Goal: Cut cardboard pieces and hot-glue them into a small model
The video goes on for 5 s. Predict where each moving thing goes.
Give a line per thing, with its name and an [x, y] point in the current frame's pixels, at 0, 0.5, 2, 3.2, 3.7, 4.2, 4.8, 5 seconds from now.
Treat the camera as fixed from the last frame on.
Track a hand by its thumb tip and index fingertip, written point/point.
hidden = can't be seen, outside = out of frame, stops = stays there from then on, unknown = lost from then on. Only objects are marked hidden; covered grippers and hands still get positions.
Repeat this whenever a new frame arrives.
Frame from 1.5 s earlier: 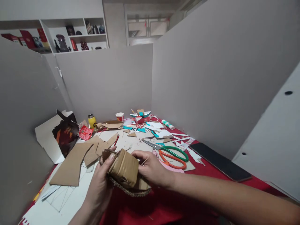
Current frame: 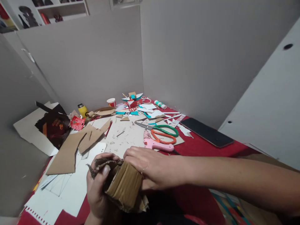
brown cardboard boat model: [123, 186] [121, 191] [123, 180] [125, 171] [124, 167] [122, 168] [127, 169] [125, 164]
left hand: [107, 165]/[111, 157] [109, 175]/[112, 163] [110, 165]/[116, 151] [111, 150]/[118, 145] [114, 145]/[118, 139] [116, 142]/[119, 142] [124, 150]/[126, 141] [123, 144]/[127, 134]
right hand: [137, 189]/[126, 172] [132, 185]/[126, 172] [126, 168]/[127, 162] [125, 161]/[122, 166] [122, 157]/[123, 163] [124, 152]/[129, 161] [121, 142]/[121, 144] [122, 142]/[123, 143]

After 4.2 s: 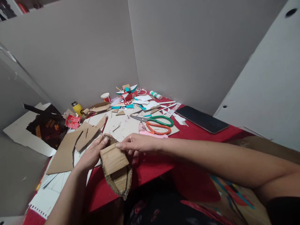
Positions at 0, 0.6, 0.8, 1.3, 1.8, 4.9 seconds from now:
brown cardboard boat model: [115, 163] [121, 164] [119, 159] [117, 149] [116, 147] [118, 152]
pink hot glue gun: [151, 134] [151, 134] [151, 134] [151, 134] [151, 134] [131, 137]
left hand: [108, 139]/[112, 138] [118, 145]/[119, 137] [116, 139]/[120, 129] [114, 134]/[118, 124] [112, 135]/[113, 139] [116, 144]/[121, 146]
right hand: [115, 148]/[122, 156] [115, 138]/[114, 140] [115, 138]/[117, 139] [119, 133]/[120, 135] [122, 133]/[122, 133] [131, 138]/[132, 135]

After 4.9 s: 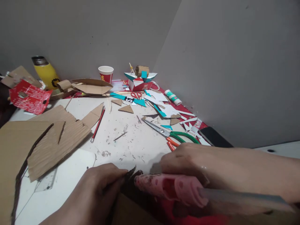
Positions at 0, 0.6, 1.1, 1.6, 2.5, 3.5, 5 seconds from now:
brown cardboard boat model: [131, 209] [132, 210] [130, 207] [133, 208] [136, 212] [133, 205] [133, 198]
pink hot glue gun: [173, 189] [172, 162] [171, 148] [164, 147] stops
left hand: [126, 182]/[134, 188] [127, 182]/[136, 192] [125, 181]/[132, 188] [122, 182]/[135, 177] [127, 184]/[139, 181] [128, 179]/[144, 172] [119, 160]/[123, 153]

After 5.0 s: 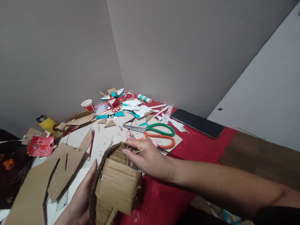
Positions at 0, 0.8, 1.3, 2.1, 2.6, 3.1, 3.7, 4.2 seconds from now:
brown cardboard boat model: [116, 186] outside outside outside outside outside outside outside
left hand: [104, 165]/[112, 161] [99, 179]/[113, 169] [119, 191]/[120, 189] [117, 185]/[116, 185] [121, 188]/[109, 192] [115, 176]/[127, 172] [113, 179]/[123, 172] [114, 185]/[110, 186]
right hand: [124, 152]/[129, 159] [125, 178]/[132, 183] [127, 182]/[135, 191] [126, 181]/[110, 161] [128, 182]/[123, 187] [127, 182]/[124, 185] [126, 181]/[122, 182] [125, 182]/[114, 141]

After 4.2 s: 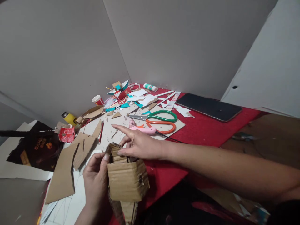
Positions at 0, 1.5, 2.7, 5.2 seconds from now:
left hand: [110, 155]/[109, 158] [106, 162]/[110, 155] [110, 157]/[102, 145] unknown
right hand: [119, 155]/[112, 126] [129, 160]/[133, 160] [125, 158]/[127, 163] [126, 173]/[114, 171]

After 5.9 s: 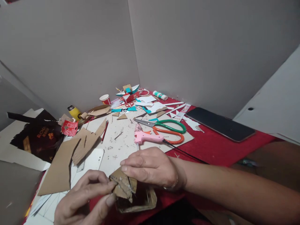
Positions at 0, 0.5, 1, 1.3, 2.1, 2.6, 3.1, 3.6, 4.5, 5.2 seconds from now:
brown cardboard boat model: [131, 191] [130, 202] [128, 185] [120, 179] [118, 184] [117, 182] [116, 177] [113, 176] [106, 169] [106, 172]
right hand: [137, 180]/[124, 173] [131, 174]/[120, 171] [123, 156]/[128, 159] [121, 149]/[124, 152] [121, 174]/[112, 146] [122, 170]/[112, 150] [123, 165]/[113, 149] [119, 164]/[117, 154] [112, 161]/[111, 155] [122, 169]/[110, 169]

